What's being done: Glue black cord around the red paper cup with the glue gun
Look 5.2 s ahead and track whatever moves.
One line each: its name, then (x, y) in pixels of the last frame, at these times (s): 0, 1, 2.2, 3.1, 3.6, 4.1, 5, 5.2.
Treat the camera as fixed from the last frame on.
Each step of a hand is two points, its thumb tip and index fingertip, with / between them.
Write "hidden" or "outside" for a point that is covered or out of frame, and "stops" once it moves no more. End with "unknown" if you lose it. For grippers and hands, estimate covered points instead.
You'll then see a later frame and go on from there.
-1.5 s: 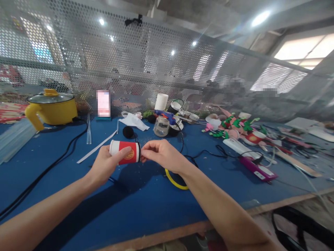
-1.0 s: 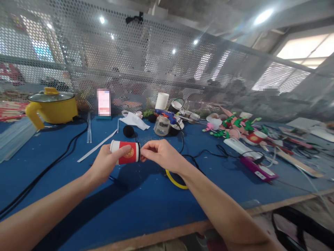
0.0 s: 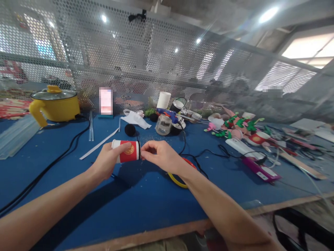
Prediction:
red and white paper cup: (126, 151) (132, 150) (130, 152) (128, 150) (126, 147) (122, 144) stops
blue hot glue gun: (169, 115) (169, 115) (169, 115) (170, 112) (174, 106) (161, 145) (159, 150) (159, 151)
black cord: (139, 150) (146, 148) (140, 154) (135, 152) (133, 149) (131, 145) stops
left hand: (133, 143)/(132, 147) (138, 160)/(139, 159) (138, 148)/(137, 153) (135, 146)/(132, 153) (134, 144)/(129, 151) (129, 138)/(127, 142) stops
right hand: (142, 152)/(141, 154) (143, 137)/(147, 147) (148, 136)/(134, 141) (167, 114)/(167, 115) (169, 119)/(167, 117) (157, 154)/(161, 159) (157, 157)/(162, 160) (158, 158)/(162, 161)

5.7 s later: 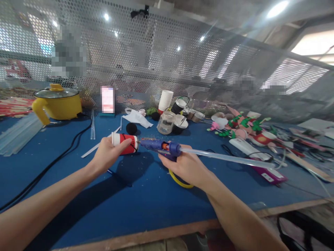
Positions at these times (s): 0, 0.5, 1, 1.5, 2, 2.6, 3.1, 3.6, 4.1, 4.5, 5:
right hand: (162, 154)/(161, 154) (163, 154)/(161, 155) (163, 154)/(163, 156) (164, 155)/(163, 157) (164, 156)/(163, 156) (164, 158)/(166, 161) (164, 158)/(167, 162) (164, 158)/(167, 162) (166, 154)/(167, 159) (166, 153)/(173, 159) (167, 154)/(175, 159)

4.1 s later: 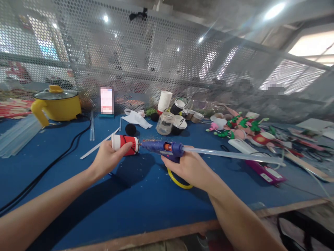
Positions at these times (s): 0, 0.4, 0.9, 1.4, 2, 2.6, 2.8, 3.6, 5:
red and white paper cup: (125, 144) (126, 144) (125, 144) (127, 145) (127, 145) (125, 145) (124, 145) (124, 145) (132, 153)
blue hot glue gun: (165, 147) (166, 145) (166, 145) (167, 144) (167, 145) (165, 149) (163, 151) (175, 110) (173, 115)
black cord: (134, 148) (134, 149) (133, 149) (134, 150) (135, 151) (134, 149) (133, 148) (132, 147) (143, 154)
left hand: (133, 145)/(130, 151) (134, 146)/(130, 153) (133, 146)/(131, 153) (134, 148)/(131, 154) (134, 148)/(127, 156) (133, 143)/(127, 151) (131, 142)/(127, 148) (131, 141)/(126, 151) (141, 158)/(139, 163)
right hand: (165, 155)/(166, 159) (165, 154)/(172, 160) (166, 155)/(174, 160) (165, 154)/(172, 159) (165, 155)/(174, 160) (166, 158)/(167, 162) (166, 159)/(166, 163) (172, 113)/(172, 119) (134, 146)/(139, 148)

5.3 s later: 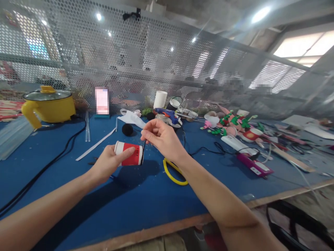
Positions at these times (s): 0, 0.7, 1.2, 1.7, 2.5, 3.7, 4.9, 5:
left hand: (137, 150)/(134, 155) (140, 154)/(138, 160) (138, 154)/(136, 159) (137, 153)/(135, 157) (137, 149)/(135, 151) (137, 148)/(136, 150) (140, 157)/(140, 159) (138, 148)/(141, 154)
right hand: (141, 132)/(144, 131) (143, 131)/(142, 129) (143, 133)/(140, 131) (140, 139)/(137, 137) (138, 143)/(135, 142) (138, 142)/(136, 141) (148, 146)/(149, 154) (148, 147)/(150, 153)

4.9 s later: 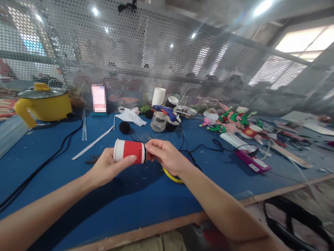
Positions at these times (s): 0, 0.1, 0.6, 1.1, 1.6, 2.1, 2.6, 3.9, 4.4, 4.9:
red and white paper cup: (130, 152) (131, 152) (133, 154) (133, 156) (133, 156) (133, 143) (129, 146) (121, 141) stops
blue hot glue gun: (166, 112) (166, 112) (166, 112) (166, 112) (166, 112) (164, 111) (166, 106) (160, 144) (159, 149) (161, 147)
black cord: (144, 151) (144, 150) (143, 152) (142, 153) (141, 156) (142, 144) (138, 148) (129, 141) stops
left hand: (136, 155)/(136, 158) (134, 147)/(137, 153) (140, 146)/(139, 152) (142, 150)/(139, 154) (140, 148)/(138, 154) (140, 135)/(138, 140) (138, 137)/(135, 143) (125, 133)/(123, 139) (126, 133)/(124, 138) (128, 134)/(124, 142)
right hand: (145, 145)/(146, 152) (145, 145)/(146, 152) (150, 140)/(138, 144) (152, 132)/(147, 133) (142, 139)/(131, 149) (167, 109)/(172, 113) (166, 111)/(168, 112) (158, 153)/(163, 159) (160, 156)/(163, 159) (161, 155)/(165, 157)

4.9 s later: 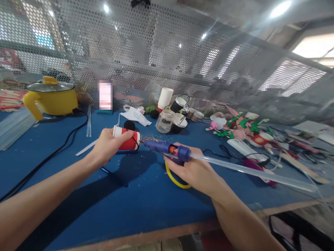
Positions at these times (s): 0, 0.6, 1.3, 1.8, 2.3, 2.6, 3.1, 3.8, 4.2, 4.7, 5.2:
blue hot glue gun: (169, 149) (170, 151) (173, 147) (175, 145) (176, 144) (176, 145) (176, 145) (175, 149) (172, 154) (176, 150) (177, 144)
black cord: (136, 141) (136, 141) (137, 143) (138, 145) (140, 147) (139, 147) (139, 146) (139, 145) (137, 143) (138, 144) (139, 147)
left hand: (134, 133)/(129, 141) (135, 133)/(131, 142) (136, 137)/(132, 145) (138, 140)/(127, 152) (138, 142)/(127, 154) (138, 142)/(132, 152) (139, 141)/(132, 152) (137, 137)/(132, 145) (137, 136)/(132, 141) (137, 137)/(134, 144) (140, 142)/(133, 152)
right hand: (167, 157)/(171, 159) (168, 158)/(170, 162) (170, 155)/(170, 160) (173, 154)/(170, 160) (174, 152)/(173, 160) (173, 153)/(171, 158) (174, 154)/(172, 159) (174, 158)/(175, 162) (172, 162)/(174, 167) (173, 159)/(174, 163) (174, 153)/(174, 158)

